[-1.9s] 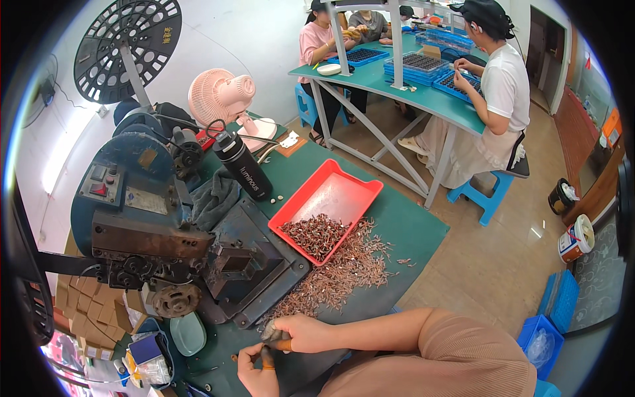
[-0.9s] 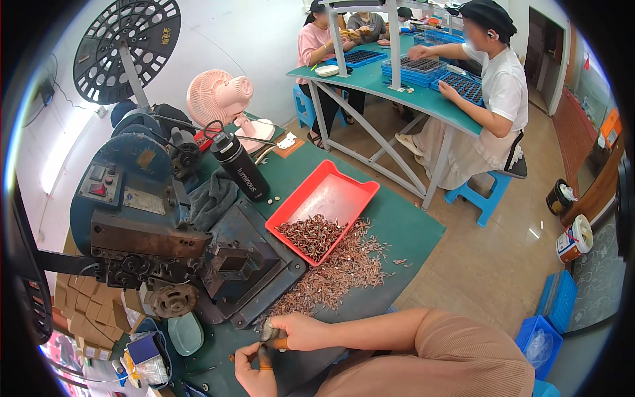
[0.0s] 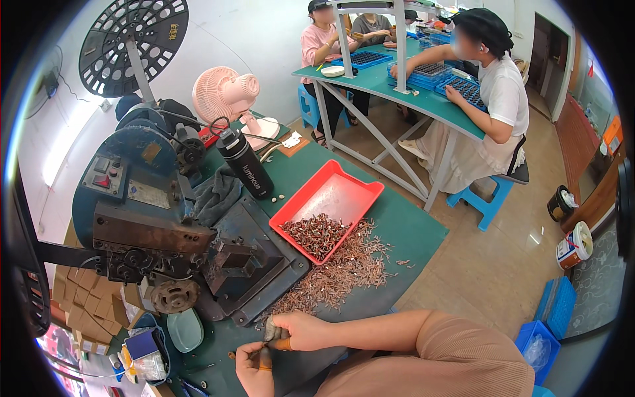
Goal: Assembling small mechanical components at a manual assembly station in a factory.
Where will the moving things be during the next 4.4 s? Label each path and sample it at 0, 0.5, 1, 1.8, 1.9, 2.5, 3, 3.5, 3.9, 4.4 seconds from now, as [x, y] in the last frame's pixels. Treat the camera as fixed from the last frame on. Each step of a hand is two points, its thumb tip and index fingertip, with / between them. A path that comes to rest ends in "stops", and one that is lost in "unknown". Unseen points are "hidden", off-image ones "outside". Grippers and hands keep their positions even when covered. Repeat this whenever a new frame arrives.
dark-stained orange rubber finger cot: [267, 343] [267, 344] [268, 344] [270, 344] [270, 344] [268, 345] [271, 344] [279, 334] [285, 327] [278, 337]
left hand: [264, 349]/[262, 345] [265, 348]/[261, 345] [267, 348]/[263, 346] [269, 349]/[262, 346] [269, 350]/[262, 347] [268, 350]/[261, 348] [271, 351]/[264, 348] [252, 357]/[236, 337] outside unknown
right hand: [274, 347]/[274, 339] [276, 348]/[275, 339] [275, 346]/[275, 338] [276, 346]/[275, 339] [276, 346]/[275, 338] [276, 349]/[274, 341] [277, 346]/[275, 339] [285, 333]/[283, 325] [289, 331]/[288, 323] [282, 338]/[281, 329]

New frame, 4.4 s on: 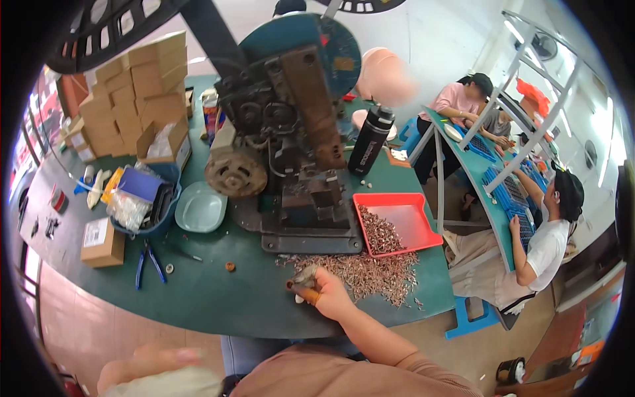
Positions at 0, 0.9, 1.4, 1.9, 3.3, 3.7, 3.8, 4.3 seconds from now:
right hand: [294, 288]/[297, 280] [291, 290]/[294, 283] [286, 287]/[291, 284] [287, 288]/[292, 285] [282, 292]/[287, 288] [288, 286]/[291, 279] [298, 280]/[300, 273] [298, 282]/[303, 277]

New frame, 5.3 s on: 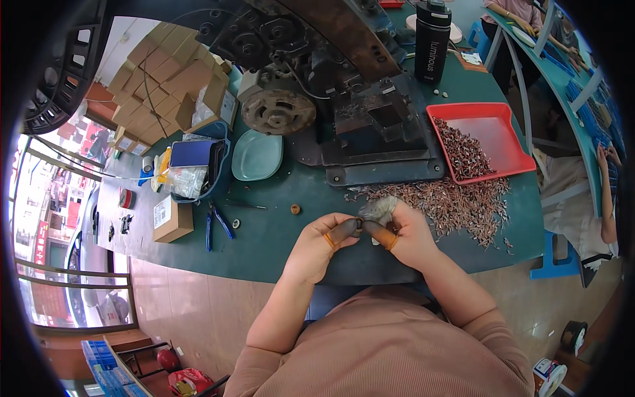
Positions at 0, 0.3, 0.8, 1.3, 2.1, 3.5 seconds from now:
left hand: [349, 225]/[354, 219] [346, 225]/[355, 222] [347, 224]/[356, 222] [346, 220]/[360, 226] [334, 264]/[378, 210] [325, 239]/[341, 219]
right hand: [367, 229]/[367, 218] [366, 230]/[363, 217] [364, 241]/[364, 222] [361, 245]/[365, 226] [361, 246]/[350, 243] [432, 231]/[425, 212]

